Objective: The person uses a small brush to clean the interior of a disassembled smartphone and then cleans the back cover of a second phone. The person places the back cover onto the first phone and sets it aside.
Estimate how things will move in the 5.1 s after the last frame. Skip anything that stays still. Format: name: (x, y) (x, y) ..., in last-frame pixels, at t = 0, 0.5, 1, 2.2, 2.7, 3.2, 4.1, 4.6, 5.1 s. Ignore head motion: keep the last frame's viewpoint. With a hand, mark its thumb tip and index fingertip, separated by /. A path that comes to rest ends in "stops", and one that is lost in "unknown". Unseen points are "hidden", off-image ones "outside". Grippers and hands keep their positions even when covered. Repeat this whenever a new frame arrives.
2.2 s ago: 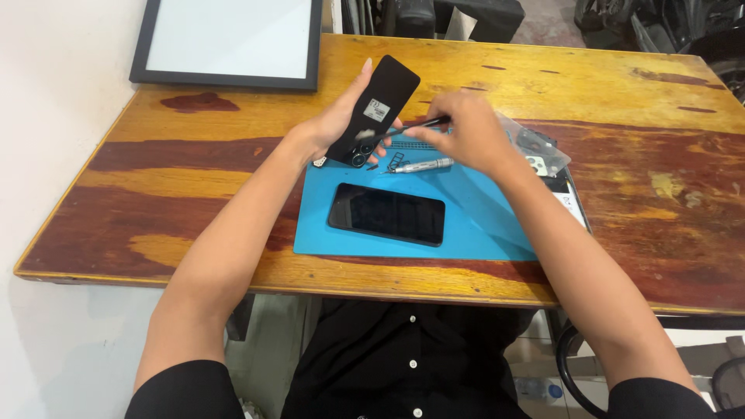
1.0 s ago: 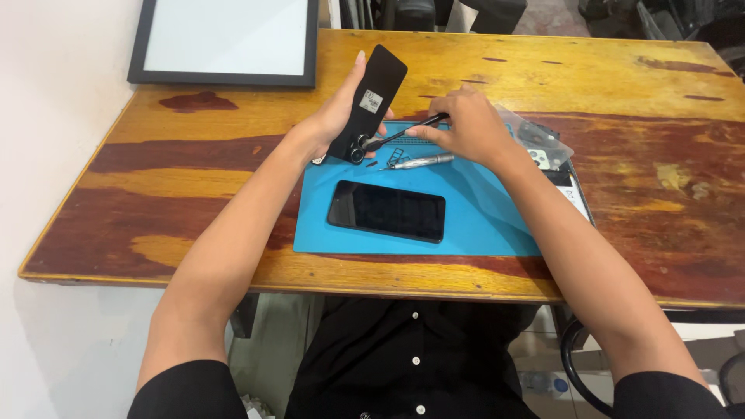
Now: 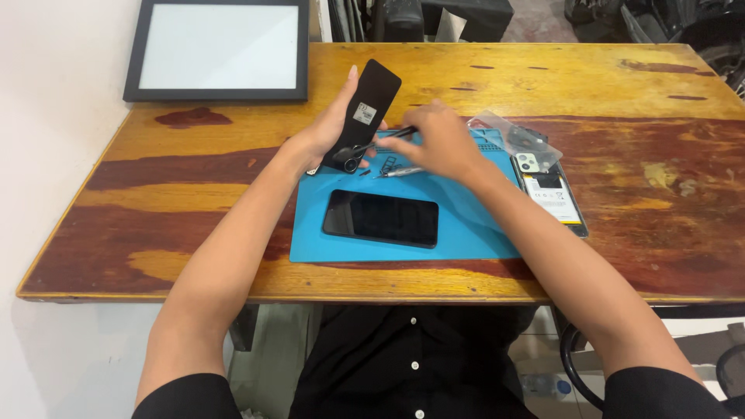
black and gray phone back cover: (363, 116) (360, 116) (357, 115) (352, 116) (349, 111) (363, 112) (380, 124) (380, 120) (378, 118)
small black cleaning brush: (388, 137) (372, 147) (387, 146) (396, 135) (404, 148) (411, 134) (388, 143) (378, 143) (375, 144)
left hand: (349, 70)/(381, 129) (348, 69)/(380, 125) (343, 71)/(375, 126) (340, 69)/(372, 124) (343, 66)/(358, 116) (378, 102)/(382, 103) (367, 91)/(396, 135) (363, 90)/(390, 146) (359, 88)/(391, 142)
right hand: (382, 147)/(407, 132) (366, 159)/(383, 138) (382, 155)/(408, 151) (390, 141)/(414, 132) (398, 161)/(423, 153) (412, 136)/(434, 127) (378, 157)/(399, 133) (383, 145)/(405, 123) (381, 148)/(402, 126)

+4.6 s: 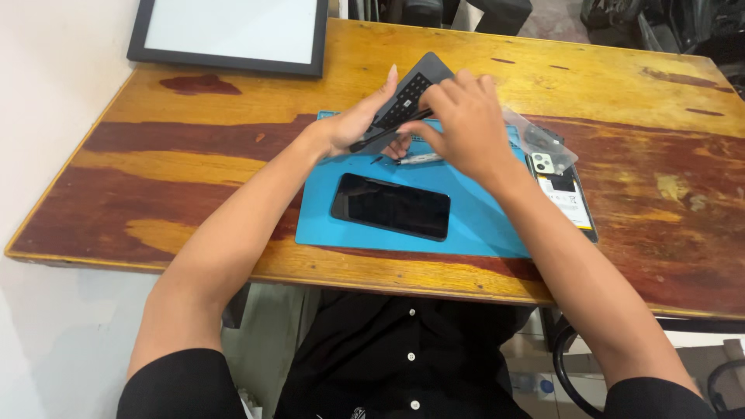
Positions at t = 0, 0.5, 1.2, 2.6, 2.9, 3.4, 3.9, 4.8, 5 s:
black and gray phone back cover: (402, 105) (400, 102) (401, 104) (373, 76) (369, 71) (364, 71) (362, 73) (367, 102) (371, 103)
small black cleaning brush: (396, 128) (392, 129) (399, 123) (459, 79) (438, 115) (443, 147) stops
silver metal pry tool: (516, 166) (516, 166) (516, 166) (516, 166) (516, 166) (516, 166) (514, 165) (454, 100) (459, 100)
left hand: (388, 70)/(408, 133) (385, 68)/(409, 129) (395, 74)/(416, 130) (358, 41)/(400, 67) (356, 39)/(395, 58) (386, 72)/(387, 58) (383, 76)/(376, 66) (389, 95)/(380, 91) (393, 99)/(384, 97)
right hand: (403, 131)/(428, 110) (400, 134)/(424, 113) (404, 127)/(436, 112) (468, 78)/(486, 88) (436, 115)/(459, 113) (458, 136)/(465, 129) (485, 145)/(492, 133) (447, 92)/(457, 82) (445, 98)/(450, 94)

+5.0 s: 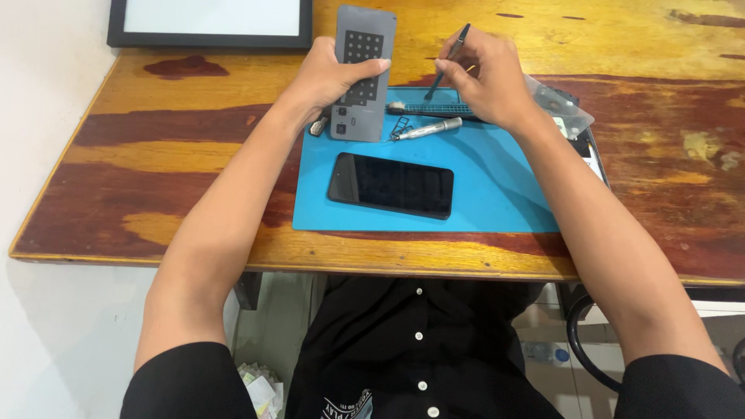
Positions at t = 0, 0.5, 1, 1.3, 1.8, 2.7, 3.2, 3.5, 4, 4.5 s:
black and gray phone back cover: (362, 73) (374, 71) (357, 55) (341, 60) (354, 70) (337, 67) (323, 62) (350, 74) (351, 67) (344, 60)
silver metal pry tool: (448, 62) (462, 34) (442, 35) (415, 22) (411, 20) (358, 66) (380, 51) (399, 35) (383, 43) (366, 64)
left hand: (385, 68)/(376, 66) (399, 72)/(391, 76) (362, 8)/(367, 4) outside outside/(368, 23) outside/(334, 31) outside/(325, 0) (354, 3)/(365, 26) outside/(368, 15) outside/(341, 22)
right hand: (442, 62)/(448, 57) (469, 8)/(470, 23) (440, 48)/(427, 37) (441, 37)/(425, 29) (433, 44)/(432, 43) (390, 88)/(394, 94) (406, 69)/(410, 82) (425, 51)/(426, 60) (408, 66)/(412, 78) (394, 84)/(398, 96)

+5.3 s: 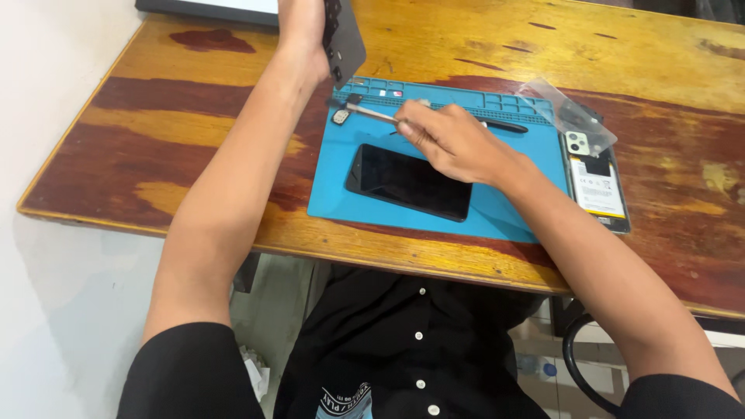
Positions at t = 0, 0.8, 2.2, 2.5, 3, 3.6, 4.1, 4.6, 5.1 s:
black and gray phone back cover: (342, 33) (419, 84) (422, 81) (411, 88) (402, 72) (391, 53) (392, 56) (399, 71) (405, 76)
silver metal pry tool: (384, 116) (482, 19) (451, 46) (445, 62) (444, 56) (430, 68) (428, 74) (453, 47) (460, 35)
left hand: outside (430, 27)/(426, 41) (427, 39)/(415, 49) (408, 49)/(396, 56) (399, 23)/(386, 37) outside/(375, 25) outside/(385, 7) outside/(413, 28) outside/(425, 28)
right hand: (403, 128)/(406, 131) (494, 34)/(487, 39) (460, 62)/(456, 91) (461, 54)/(479, 105) (462, 54)/(478, 107) (439, 78)/(453, 101) (440, 80)/(449, 104) (462, 59)/(455, 82) (466, 52)/(461, 75)

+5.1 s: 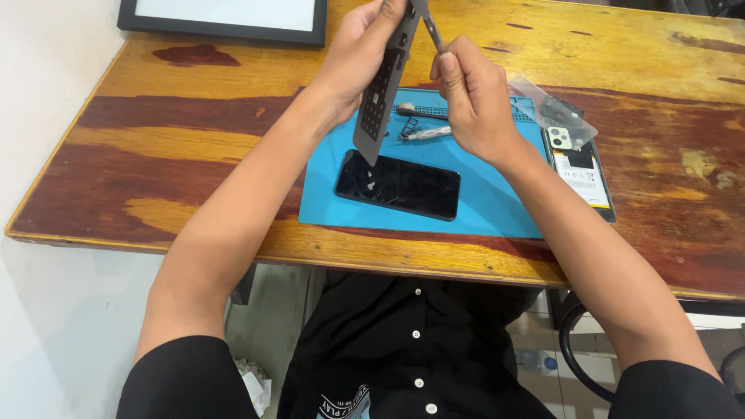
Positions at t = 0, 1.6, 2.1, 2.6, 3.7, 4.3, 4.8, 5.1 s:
black and gray phone back cover: (387, 81) (369, 25) (379, 68) (382, 94) (374, 80) (366, 61) (384, 82) (384, 82)
silver metal pry tool: (436, 40) (416, 76) (433, 68) (422, 61) (411, 68) (406, 91) (431, 49) (424, 58)
left hand: outside/(403, 34) outside (383, 7)/(372, 27) (385, 23)/(372, 64) (368, 28)/(366, 56) outside/(350, 33) (395, 17)/(370, 56) (390, 13)/(379, 54)
right hand: (443, 55)/(441, 77) (397, 101)/(409, 82) (414, 81)/(428, 101) (434, 67)/(434, 104) (415, 81)/(423, 110) (408, 103)/(427, 113) (440, 57)/(451, 87) (430, 66)/(443, 93)

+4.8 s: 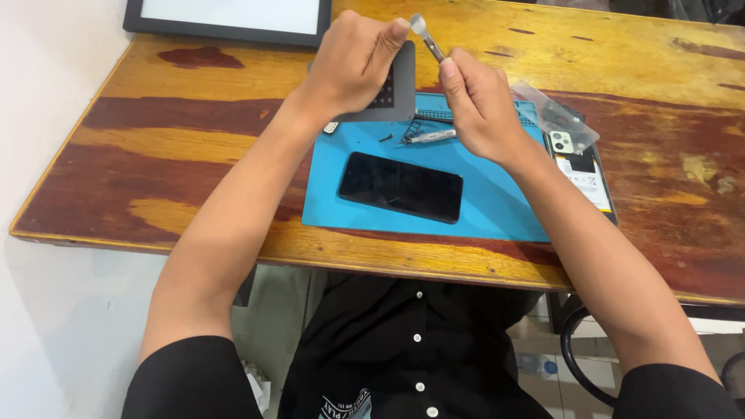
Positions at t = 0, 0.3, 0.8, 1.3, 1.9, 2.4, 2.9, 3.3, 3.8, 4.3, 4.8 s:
black and gray phone back cover: (389, 86) (389, 85) (381, 70) (373, 67) (381, 81) (359, 58) (373, 63) (374, 66) (346, 55) (348, 50) (372, 99)
silver metal pry tool: (436, 54) (429, 62) (420, 71) (419, 76) (430, 70) (409, 99) (430, 66) (401, 84) (389, 113) (477, 90) (473, 109)
left hand: (401, 22)/(375, 60) (397, 18)/(385, 58) (381, 1)/(365, 31) outside/(359, 30) (397, 13)/(372, 50) outside/(350, 23) outside/(350, 33) outside/(370, 22) outside/(336, 7) (377, 33)/(370, 28) (385, 112)/(380, 91)
right hand: (445, 62)/(456, 91) (435, 70)/(448, 97) (424, 83)/(442, 106) (420, 88)/(439, 108) (435, 78)/(455, 97) (416, 104)/(442, 115) (432, 73)/(443, 87) (409, 99)/(421, 102) (405, 118)/(411, 114) (486, 89)/(485, 88) (492, 116)/(484, 108)

